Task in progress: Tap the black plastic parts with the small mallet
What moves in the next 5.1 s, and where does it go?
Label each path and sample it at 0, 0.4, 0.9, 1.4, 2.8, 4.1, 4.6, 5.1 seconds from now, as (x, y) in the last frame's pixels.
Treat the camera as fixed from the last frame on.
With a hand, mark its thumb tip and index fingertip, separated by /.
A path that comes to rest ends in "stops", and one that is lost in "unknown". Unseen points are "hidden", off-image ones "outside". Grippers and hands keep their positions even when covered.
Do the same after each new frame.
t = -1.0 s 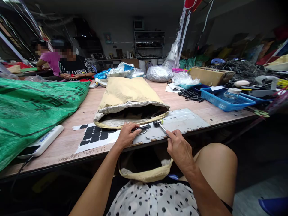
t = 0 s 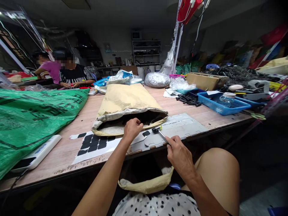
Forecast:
small mallet with black handle: (164, 137) (164, 137) (165, 138) (151, 142) (164, 136) stops
black plastic part: hidden (136, 123) (140, 135) (138, 136) (139, 135) (152, 163) hidden hidden
left hand: (142, 125)/(142, 125) (138, 125)/(137, 126) (139, 138)/(139, 136) (139, 139)/(140, 136) (138, 138)/(138, 135) (147, 165)/(151, 163) (143, 135)/(142, 138) unknown
right hand: (170, 145)/(165, 138) (170, 145)/(165, 138) (170, 146)/(166, 138) (156, 149)/(149, 140) (170, 144)/(165, 137) stops

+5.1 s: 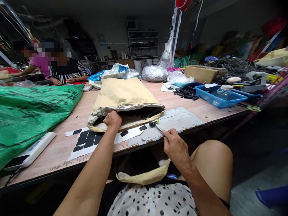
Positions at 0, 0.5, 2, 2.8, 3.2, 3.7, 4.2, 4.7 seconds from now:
small mallet with black handle: (161, 131) (162, 131) (148, 136) (159, 131) stops
black plastic part: hidden (123, 119) (135, 131) (137, 130) (138, 132) (147, 169) hidden hidden
right hand: (167, 137)/(162, 132) (167, 137)/(162, 132) (154, 144)/(147, 135) (166, 139)/(160, 132) stops

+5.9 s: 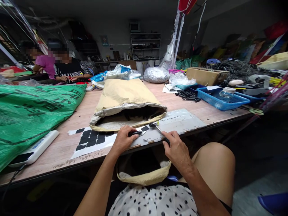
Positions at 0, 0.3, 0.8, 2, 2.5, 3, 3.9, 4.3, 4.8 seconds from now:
small mallet with black handle: (162, 133) (161, 135) (146, 140) (163, 132) (163, 132) (163, 132) (164, 133) (162, 133) (147, 140)
black plastic part: (135, 133) (137, 132) (133, 133) (138, 132) (151, 156) hidden hidden hidden hidden
left hand: (138, 135)/(138, 132) (139, 135)/(139, 132) (138, 136)/(139, 135) (138, 132)/(140, 133) (148, 156)/(150, 156) (142, 133)/(141, 137) (137, 134)/(136, 132) (138, 134)/(138, 132) (137, 133)/(139, 132)
right hand: (167, 141)/(162, 133) (164, 142)/(159, 132) (154, 148)/(146, 138) (169, 140)/(164, 133) (169, 140)/(164, 133) (169, 140)/(164, 133) (169, 140)/(164, 133) (166, 139)/(161, 132) (154, 146)/(147, 137)

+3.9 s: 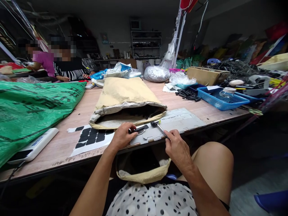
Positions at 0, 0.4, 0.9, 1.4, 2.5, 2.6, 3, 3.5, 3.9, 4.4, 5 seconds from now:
small mallet with black handle: (163, 132) (162, 132) (147, 138) (154, 135) (162, 132) (162, 131) (162, 131) (162, 132) (162, 131) (156, 133) (149, 136)
black plastic part: (137, 130) (137, 131) (134, 130) (137, 129) (152, 161) (149, 165) hidden hidden hidden hidden hidden
black plastic part: hidden hidden hidden hidden hidden hidden hidden hidden (139, 124) (137, 130) (137, 130)
left hand: (136, 132)/(135, 130) (137, 133)/(137, 131) (136, 132)/(138, 131) (136, 132)/(138, 130) (148, 163)/(151, 161) (146, 167)/(148, 167) (152, 152)/(154, 153) (141, 115)/(141, 114) (138, 127)/(137, 125) (137, 133)/(137, 130) (137, 133)/(138, 131)
right hand: (168, 139)/(163, 132) (165, 138)/(160, 130) (153, 144)/(146, 136) (159, 141)/(153, 133) (167, 139)/(162, 133) (167, 139)/(162, 133) (168, 139)/(162, 133) (168, 139)/(162, 133) (167, 139)/(163, 133) (160, 140)/(155, 131) (154, 143)/(147, 134)

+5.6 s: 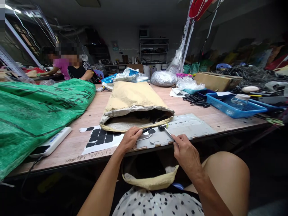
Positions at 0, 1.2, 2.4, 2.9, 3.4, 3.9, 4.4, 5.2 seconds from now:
black plastic part: (143, 131) (153, 144) hidden hidden hidden hidden hidden hidden
black plastic part: hidden hidden hidden hidden hidden hidden (139, 124) (146, 134)
left hand: (142, 130)/(142, 136) (147, 141)/(146, 153) unknown

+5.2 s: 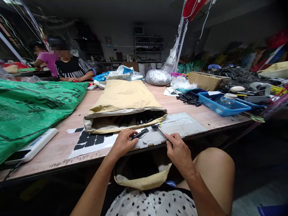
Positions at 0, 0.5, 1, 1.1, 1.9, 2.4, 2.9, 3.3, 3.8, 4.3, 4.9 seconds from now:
small mallet with black handle: (163, 134) (164, 134) (164, 134) (163, 134) (146, 145) (147, 145) (160, 137) (171, 144) stops
black plastic part: (140, 134) (135, 131) (130, 139) (131, 138) (137, 137) (137, 137) (138, 137) (139, 138) (139, 139) (142, 140) (138, 136)
left hand: (138, 138)/(139, 133) (137, 132)/(135, 131) (132, 141)/(132, 136) (133, 140)/(133, 137) (137, 140)/(138, 136) (137, 140)/(138, 136) (138, 139)/(138, 136) (138, 138)/(140, 137) (138, 140)/(139, 140) (139, 139)/(140, 140) (138, 137)/(139, 136)
right hand: (169, 141)/(164, 134) (169, 142)/(164, 135) (169, 141)/(164, 134) (169, 142)/(164, 134) (157, 152)/(149, 141) (156, 153)/(148, 141) (169, 145)/(163, 136) (147, 142)/(147, 134) (140, 140)/(144, 144) (139, 143)/(143, 140) (150, 139)/(153, 131)

